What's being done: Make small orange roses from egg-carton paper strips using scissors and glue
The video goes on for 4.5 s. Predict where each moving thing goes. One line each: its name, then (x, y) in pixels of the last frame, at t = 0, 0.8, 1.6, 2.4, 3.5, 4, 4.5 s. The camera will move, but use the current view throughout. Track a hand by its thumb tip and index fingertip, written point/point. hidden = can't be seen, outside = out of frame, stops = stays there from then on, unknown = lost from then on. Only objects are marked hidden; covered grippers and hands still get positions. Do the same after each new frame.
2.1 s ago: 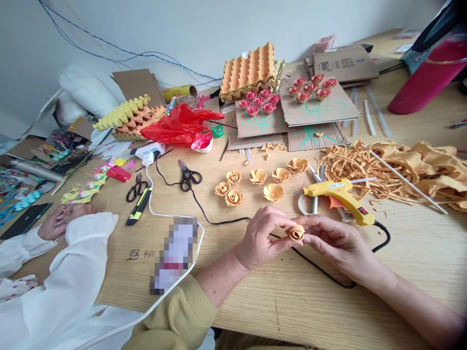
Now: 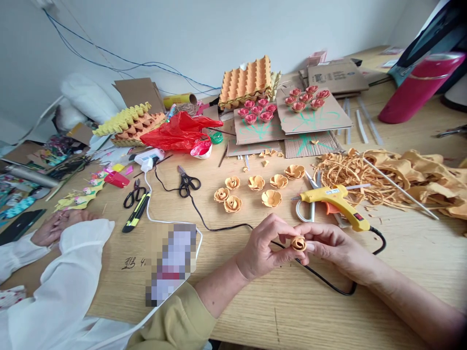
small orange paper rose: (298, 243) (299, 242) (298, 243) (294, 239) (289, 225) (293, 228) (247, 204)
left hand: (308, 260)/(298, 240) (309, 259)/(299, 238) (308, 258)/(300, 239) (305, 251)/(294, 234) (292, 230)/(293, 222) (302, 239)/(296, 223) (251, 206)/(253, 196)
right hand: (303, 246)/(293, 245) (303, 245)/(293, 245) (303, 243)/(293, 246) (301, 238)/(290, 232) (303, 229)/(292, 220) (299, 237)/(294, 232) (324, 221)/(316, 223)

